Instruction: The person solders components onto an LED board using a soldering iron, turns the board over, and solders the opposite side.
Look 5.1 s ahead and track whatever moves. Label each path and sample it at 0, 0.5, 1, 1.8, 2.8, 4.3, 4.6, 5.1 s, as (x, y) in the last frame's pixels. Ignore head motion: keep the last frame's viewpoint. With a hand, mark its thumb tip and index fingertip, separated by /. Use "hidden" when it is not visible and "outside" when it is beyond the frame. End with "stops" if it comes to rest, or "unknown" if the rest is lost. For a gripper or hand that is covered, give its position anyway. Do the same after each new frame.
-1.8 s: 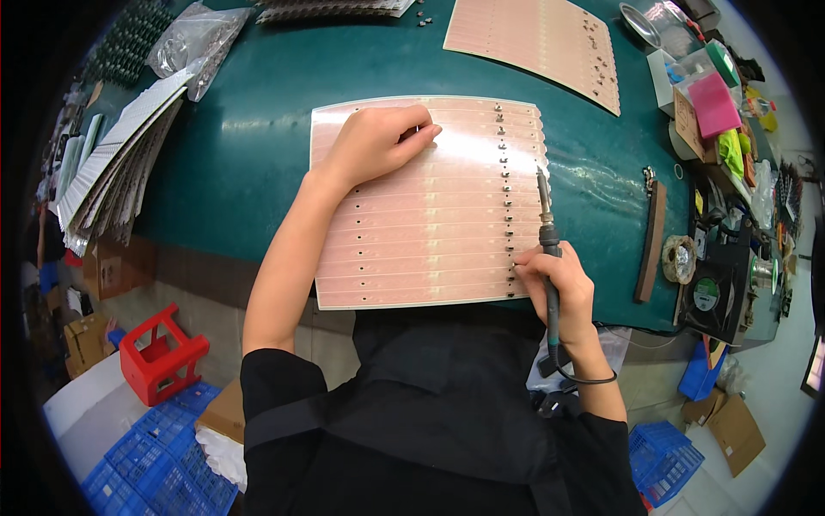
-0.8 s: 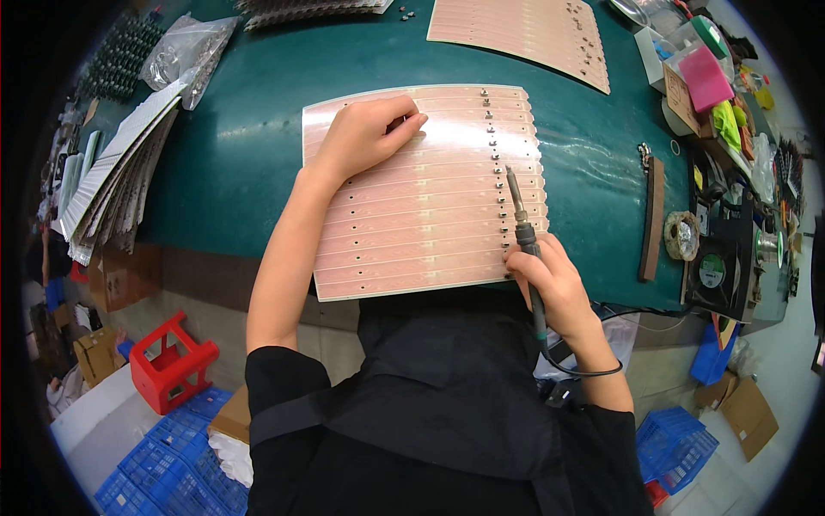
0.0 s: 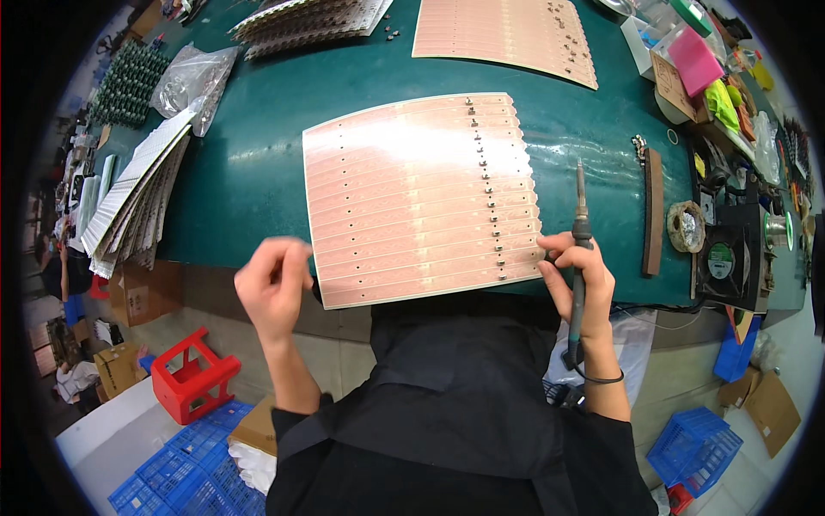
LED circuit board, white front and copper back: (420, 196) (416, 201) (411, 185) (400, 181) (409, 190) (405, 140) (393, 162) (398, 165)
soldering iron: (580, 258) (489, 288) (592, 133) (512, 108) (516, 100) (541, 150) (500, 138) (513, 173)
left hand: (296, 242)/(302, 252) (310, 296)/(327, 298) (291, 304)/(318, 289) (316, 315)/(336, 297) (304, 308)/(328, 299) (351, 246)/(349, 247) (346, 246)/(336, 266) (297, 275)/(298, 250)
right hand: (540, 266)/(560, 257) (480, 305)/(477, 307) (546, 146)/(565, 133) (495, 112)/(496, 103) (497, 105)/(494, 91) (522, 135)/(529, 129) (493, 140)/(488, 124) (471, 186)/(482, 184)

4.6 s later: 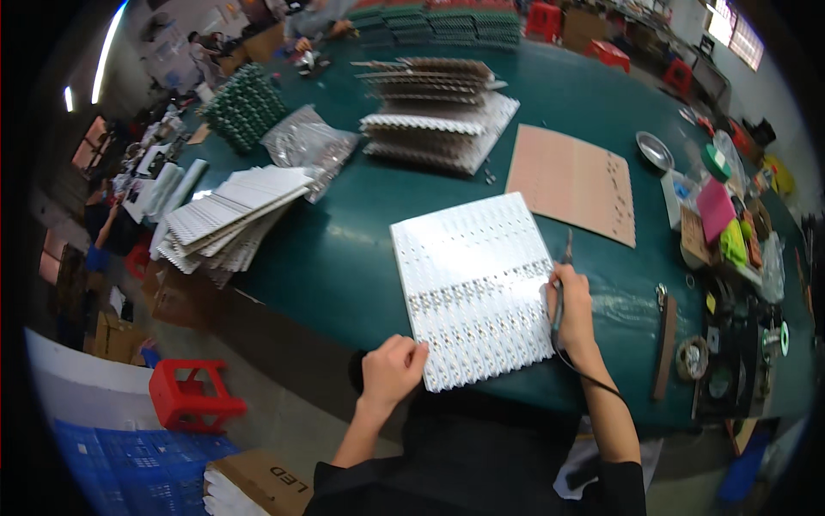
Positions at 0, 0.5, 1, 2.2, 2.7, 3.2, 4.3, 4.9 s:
soldering iron: (561, 286) (569, 317) (463, 379) (486, 388) (484, 388) (498, 386) (506, 385) (521, 380)
thin solder wire: hidden hidden hidden (431, 350) (432, 352) (442, 348) hidden (462, 342)
left hand: (426, 344)/(412, 358) (403, 354)/(401, 335) (427, 366)/(444, 338) (415, 355)/(418, 355) (420, 355)/(422, 353) (430, 354)/(432, 349) (447, 352)/(445, 347) (453, 348)/(451, 341)
right hand: (555, 286)/(555, 274) (538, 321)/(547, 322) (444, 401)/(444, 393) (473, 385)/(476, 376) (473, 385)/(473, 374) (487, 381)/(487, 372) (494, 377)/(494, 368) (511, 374)/(512, 366)

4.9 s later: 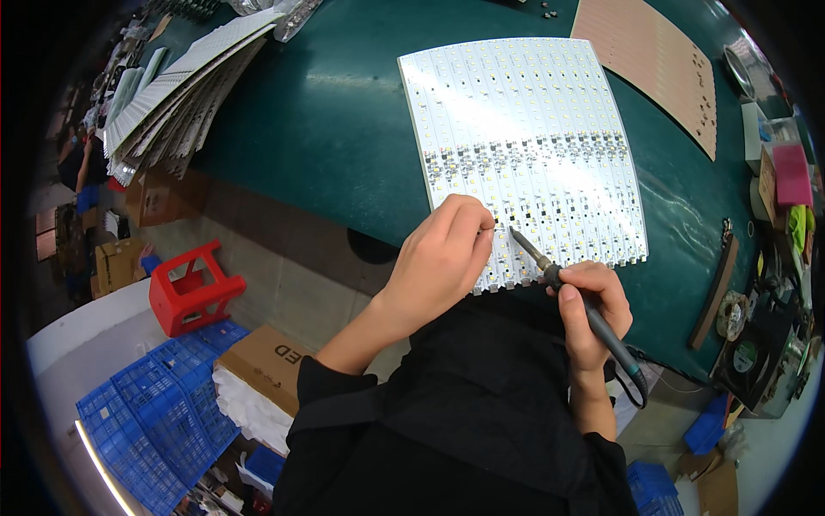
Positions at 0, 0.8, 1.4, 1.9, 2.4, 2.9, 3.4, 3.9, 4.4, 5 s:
soldering iron: (576, 298) (580, 294) (592, 291) (586, 290) (600, 289) (608, 289) (612, 287) (628, 287) (623, 283) (642, 280)
thin solder wire: (500, 226) (502, 224) hidden hidden hidden (533, 212) (545, 216) (548, 213) (560, 215) (573, 212)
left hand: (485, 232)/(484, 223) (487, 227)/(486, 218) (495, 227)/(492, 217) (505, 228)/(507, 224) (515, 223)/(516, 212) (514, 216)/(514, 210) (530, 222)/(532, 211) (532, 217)/(531, 207) (544, 220)/(549, 215) (558, 221)/(560, 212)
right hand: (564, 286)/(567, 275) (568, 280)/(569, 270) (581, 279)/(583, 269) (574, 278)/(575, 266) (590, 277)/(590, 266) (596, 276)/(598, 267) (601, 273)/(602, 263) (617, 272)/(618, 262) (614, 271)/(615, 261) (633, 268)/(633, 259)

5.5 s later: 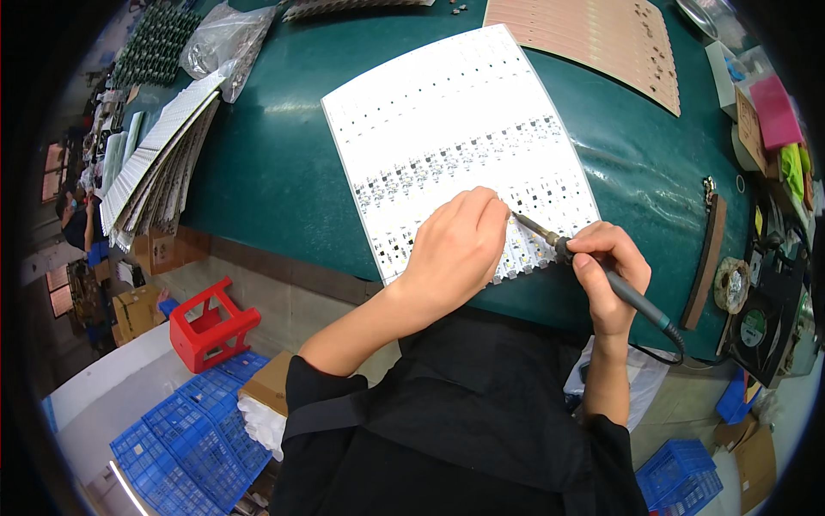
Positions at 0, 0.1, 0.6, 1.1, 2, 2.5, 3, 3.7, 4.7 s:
soldering iron: (592, 267) (603, 264) (607, 262) (628, 260) (636, 259) (628, 257) (644, 256) (660, 254) (656, 248)
left hand: (495, 223)/(498, 218) (493, 224)/(496, 217) (511, 213)/(509, 204) (509, 218)/(510, 207) (526, 210)/(530, 199) (540, 205)/(542, 197) (548, 199)/(550, 189) (567, 188)/(565, 178) (566, 192)/(568, 187)
right hand: (582, 256)/(579, 247) (594, 252)/(591, 242) (594, 249)/(591, 239) (616, 251)/(615, 239) (626, 246)/(624, 235) (617, 242)/(615, 233) (635, 240)/(633, 231) (649, 240)/(648, 230) (647, 234)/(643, 223)

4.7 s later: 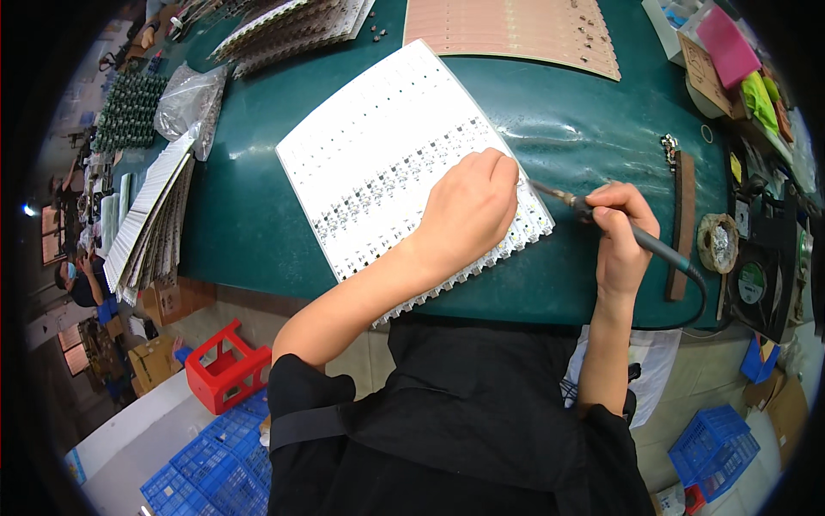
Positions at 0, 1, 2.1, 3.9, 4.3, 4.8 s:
LED circuit board, white front and copper back: (409, 175) (402, 181) (351, 240) (375, 246) (382, 249) (387, 244)
soldering iron: (611, 223) (561, 238) (663, 426) (692, 338) (701, 327) (707, 318)
left hand: (506, 189)/(505, 184) (337, 236)/(340, 225) (351, 322)/(280, 317) (277, 316)/(219, 302) (303, 327)/(269, 291) (288, 342)/(276, 294)
right hand: (598, 211)/(591, 201) (532, 229)/(553, 228) (502, 424)/(603, 413) (616, 320)/(701, 260) (601, 336)/(696, 270) (599, 329)/(695, 257)

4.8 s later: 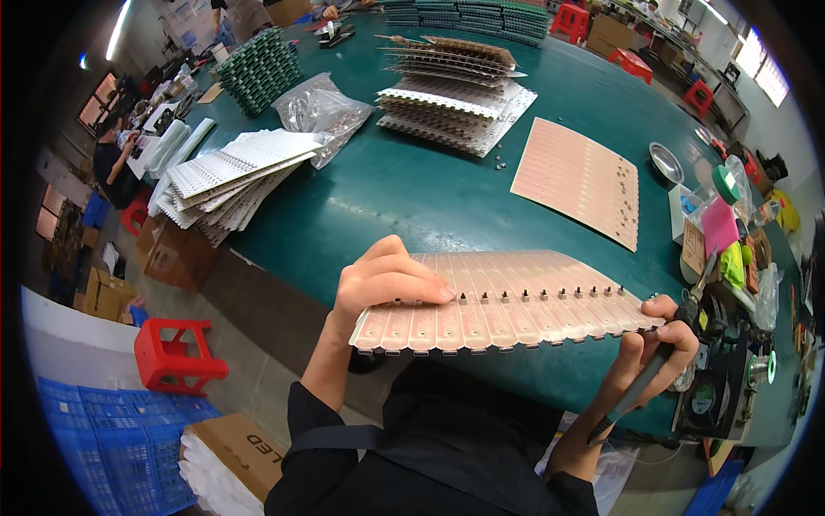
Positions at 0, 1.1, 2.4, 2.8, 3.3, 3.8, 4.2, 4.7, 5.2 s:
LED circuit board, white front and copper back: (503, 299) (519, 268) (525, 263) (524, 264) (525, 265) stops
soldering iron: (668, 344) (508, 346) (519, 342) (513, 343) (509, 342) (532, 344) (535, 342) (527, 341) (534, 344)
left hand: (438, 325)/(442, 292) (438, 265)/(450, 256) (430, 270)/(445, 257) (429, 268)/(450, 253) unknown
right hand: (623, 341)/(662, 328) (491, 341)/(502, 323) (502, 341)/(516, 321) (499, 343)/(512, 324) (496, 342)/(507, 323) (515, 342)/(528, 320) stops

